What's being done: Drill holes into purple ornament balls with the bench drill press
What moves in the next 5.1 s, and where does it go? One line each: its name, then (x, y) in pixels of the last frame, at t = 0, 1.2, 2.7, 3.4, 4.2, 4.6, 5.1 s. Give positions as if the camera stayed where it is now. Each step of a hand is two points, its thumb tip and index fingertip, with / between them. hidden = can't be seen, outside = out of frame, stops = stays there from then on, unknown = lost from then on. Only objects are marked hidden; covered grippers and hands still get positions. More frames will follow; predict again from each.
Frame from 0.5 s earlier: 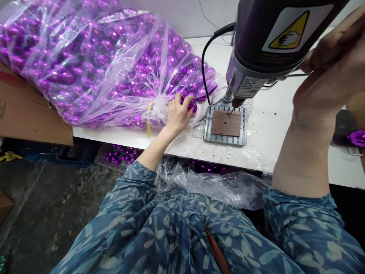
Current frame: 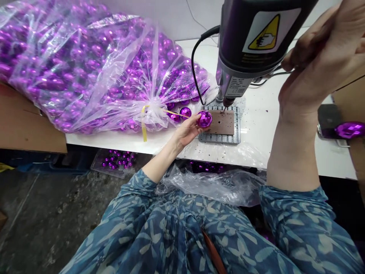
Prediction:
shiny purple ornament ball: (205, 119) (219, 118) (221, 119) (219, 120) hidden hidden hidden
shiny purple ornament ball: (185, 113) (185, 113) (185, 113) (185, 113) (187, 105) (193, 101) (216, 114)
metal drill press feed lever: (278, 68) (280, 68) (270, 80) hidden hidden hidden hidden
left hand: (200, 112)/(203, 109) (222, 126)/(220, 111) (226, 128)/(221, 114) (224, 128)/(216, 115) (189, 114)/(193, 107) (194, 102)/(193, 93) (218, 117)/(213, 108)
right hand: outside/(308, 16) outside (297, 91)/(288, 104) unknown

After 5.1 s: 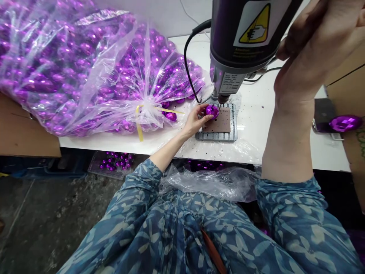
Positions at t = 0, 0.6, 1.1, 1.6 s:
shiny purple ornament ball: (212, 111) (217, 116) stops
metal drill press feed lever: hidden (274, 59) (264, 71) (263, 76)
left hand: (214, 114)/(209, 106) (218, 124)/(216, 109) stops
right hand: outside/(311, 31) outside/(300, 4) (321, 36)/(294, 78) (285, 82)/(292, 99)

